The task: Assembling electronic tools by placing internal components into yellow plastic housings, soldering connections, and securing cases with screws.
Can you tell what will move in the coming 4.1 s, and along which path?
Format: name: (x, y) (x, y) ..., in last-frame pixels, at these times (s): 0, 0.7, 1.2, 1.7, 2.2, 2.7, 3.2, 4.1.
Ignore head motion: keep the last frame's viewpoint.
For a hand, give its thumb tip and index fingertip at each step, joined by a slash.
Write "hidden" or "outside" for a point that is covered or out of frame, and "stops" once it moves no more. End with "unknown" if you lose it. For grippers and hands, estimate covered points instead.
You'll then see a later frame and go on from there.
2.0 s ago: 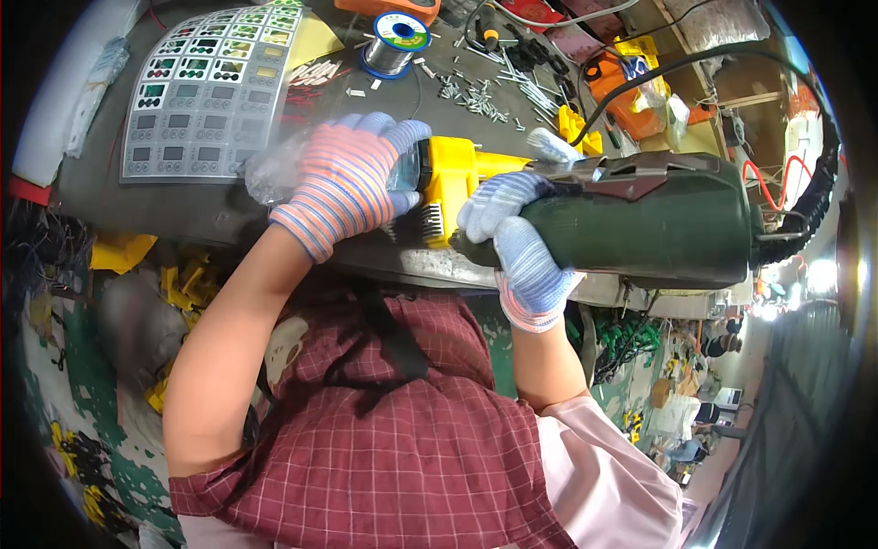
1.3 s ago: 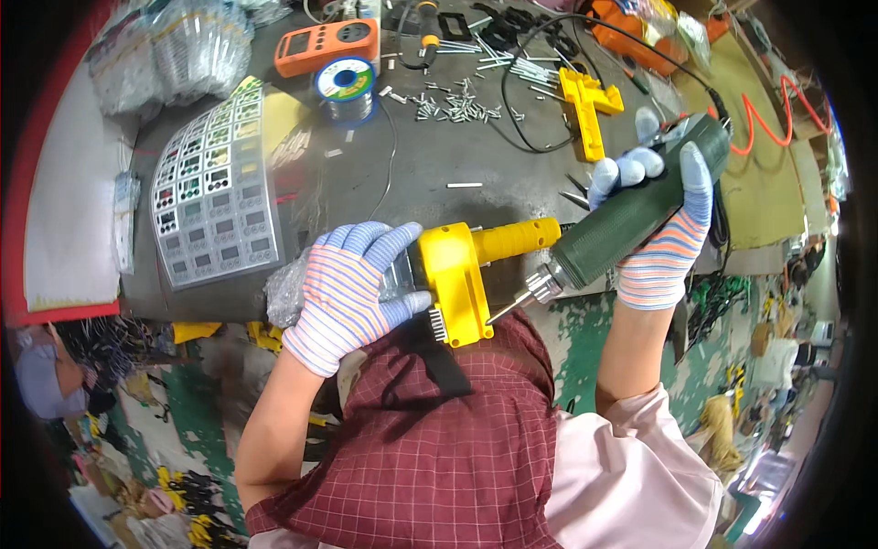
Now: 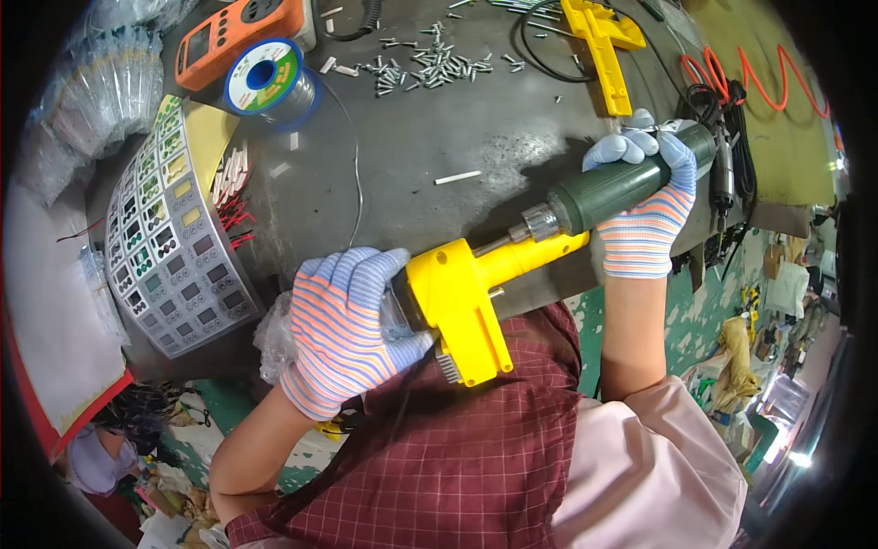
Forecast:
yellow corded power tool: (450, 288) (446, 283) (430, 286) (428, 286) (437, 286) (437, 286) (422, 280) (409, 284)
green electric screwdriver: (617, 188) (614, 175) (654, 228) (633, 227) (630, 233) (633, 232) (642, 194) (555, 40)
left hand: (416, 335)/(403, 256) (410, 326)/(392, 252) (411, 330)/(368, 267) (412, 333)/(365, 268) (421, 329)/(374, 266) (426, 327)/(371, 265) (397, 324)/(357, 269) (379, 318)/(338, 264)
right hand: (666, 139)/(652, 119) (666, 123)/(644, 104) (727, 194)/(689, 147) (699, 185)/(676, 160) (686, 196)/(669, 159) (686, 196)/(674, 172) (684, 129)/(665, 127) (732, 143)/(735, 142)

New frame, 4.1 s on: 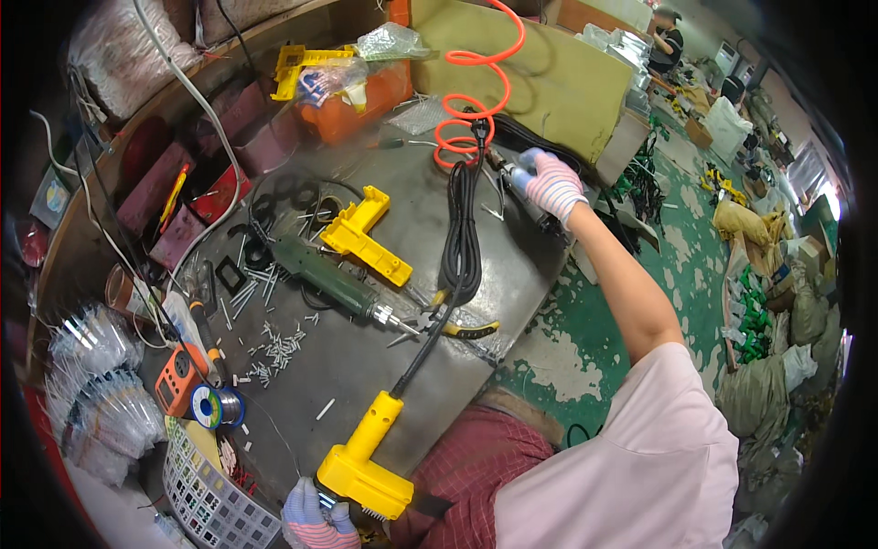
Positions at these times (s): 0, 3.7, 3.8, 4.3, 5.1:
silver pneumatic screwdriver: (528, 192) (501, 293) (458, 321) (400, 355) (386, 367)
left hand: (345, 500)/(307, 481) (365, 487)/(326, 471) (355, 492)/(319, 477) (368, 498)/(316, 478) (370, 499)/(318, 479)
right hand: (517, 169)/(525, 160) (513, 231)/(478, 218) (470, 264)/(441, 243) (411, 295)/(408, 279) (399, 310)/(390, 292)

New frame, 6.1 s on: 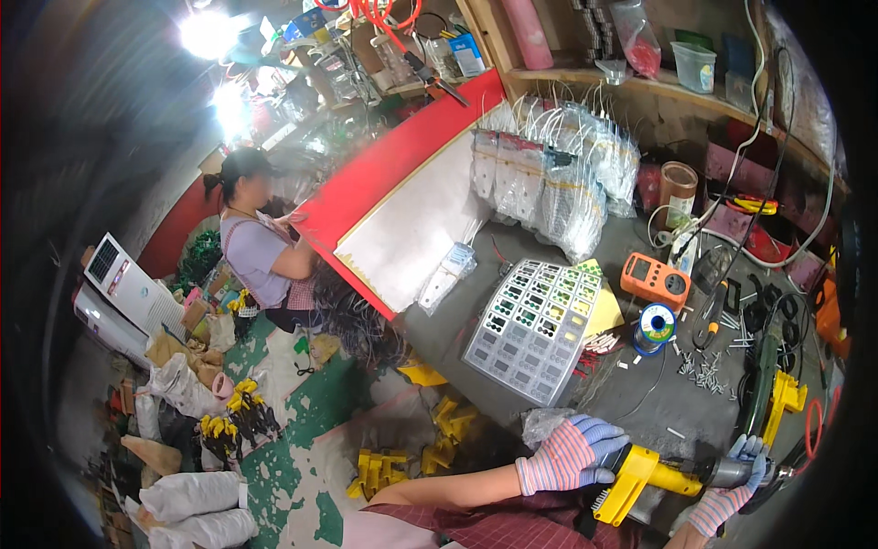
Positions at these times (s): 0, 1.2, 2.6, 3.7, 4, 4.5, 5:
left hand: (611, 479)/(625, 432) (605, 480)/(624, 444) (598, 479)/(616, 437) (604, 479)/(620, 437) (600, 479)/(619, 434) (602, 468)/(615, 436) (596, 457)/(599, 437)

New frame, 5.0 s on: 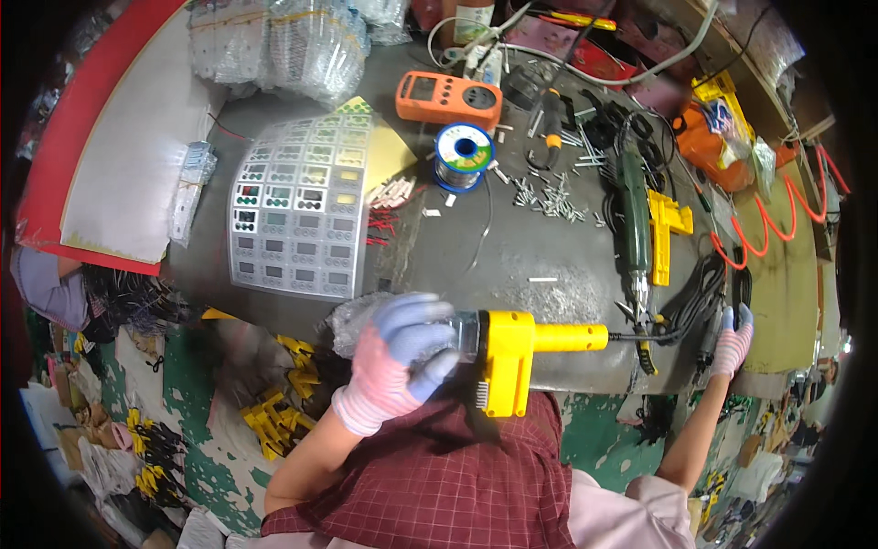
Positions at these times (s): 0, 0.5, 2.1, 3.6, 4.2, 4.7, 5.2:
yellow sheet of green stickers: (387, 148) (387, 148) (535, 269) (356, 176) (348, 163) stops
left hand: (451, 350)/(443, 325) (253, 227)/(230, 212) (384, 280)/(461, 264) (330, 261)/(320, 212) (458, 367)/(448, 302) (436, 340)/(448, 299) (446, 315)/(437, 307)
right hand: (731, 311)/(741, 306) (490, 254)/(486, 216) (627, 295)/(673, 250) (577, 352)/(581, 339) (522, 410)/(521, 389) (549, 349)/(561, 322) (547, 360)/(569, 335)

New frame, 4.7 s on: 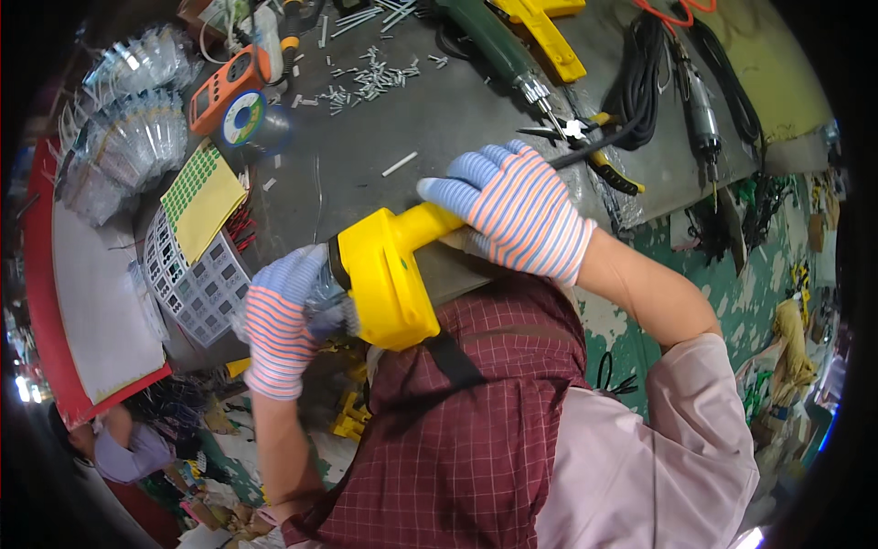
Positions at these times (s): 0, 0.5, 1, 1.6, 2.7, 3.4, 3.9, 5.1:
yellow corded power tool: (381, 258) (377, 256) (380, 247) (360, 263) (381, 312) (202, 497) (338, 477) (307, 458)
left hand: (339, 293)/(320, 250) (327, 265)/(326, 260) (328, 261)/(326, 259) (319, 308)/(291, 288) (305, 285)/(284, 238) unknown
right hand: (456, 235)/(444, 196) (437, 253)/(484, 201) (436, 405)/(417, 384) (653, 72)/(673, 62) unknown

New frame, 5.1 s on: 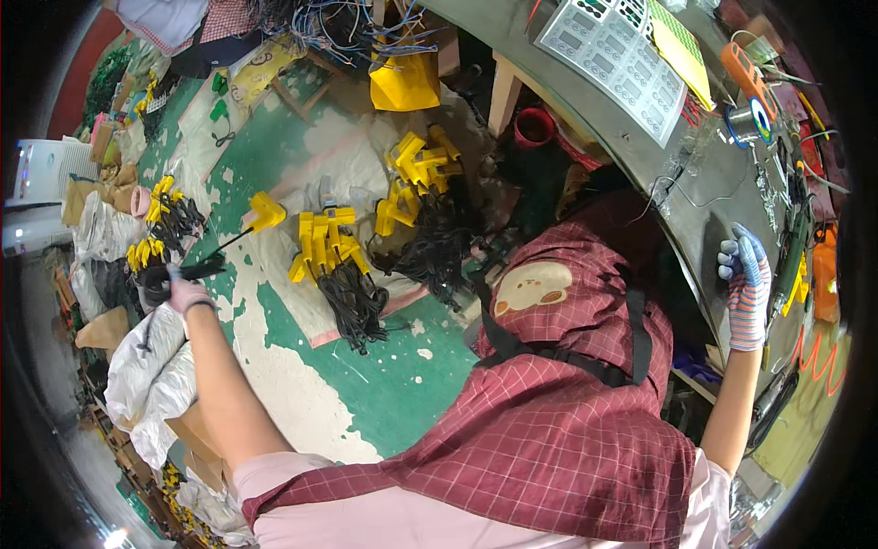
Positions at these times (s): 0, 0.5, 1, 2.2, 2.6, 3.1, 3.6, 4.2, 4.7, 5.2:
yellow corded power tool: (266, 211) (314, 255) (314, 256) hidden hidden hidden hidden hidden hidden hidden
bubble-wrapped heating element: outside outside outside outside (704, 244) (695, 226) (695, 220) (691, 220) (694, 223) (709, 221)
small black plastic frame: hidden hidden hidden hidden hidden hidden hidden hidden (815, 213) (750, 280)
left hand: (169, 267)/(181, 272) (309, 305)/(316, 302) (403, 249)/(410, 249) outside (675, 256)/(716, 234) (709, 293)/(722, 283) (712, 295)/(725, 286) (709, 295)/(724, 287) (713, 294)/(725, 287) (724, 288)/(732, 282)
right hand: (745, 244)/(737, 227) (744, 241)/(735, 226) (742, 256)/(733, 242) (721, 301)/(734, 291) (759, 316)/(768, 292) (731, 304)/(725, 305) (800, 222)/(794, 217) (794, 195)/(797, 194) (811, 211)/(816, 200) (749, 310)/(754, 299)

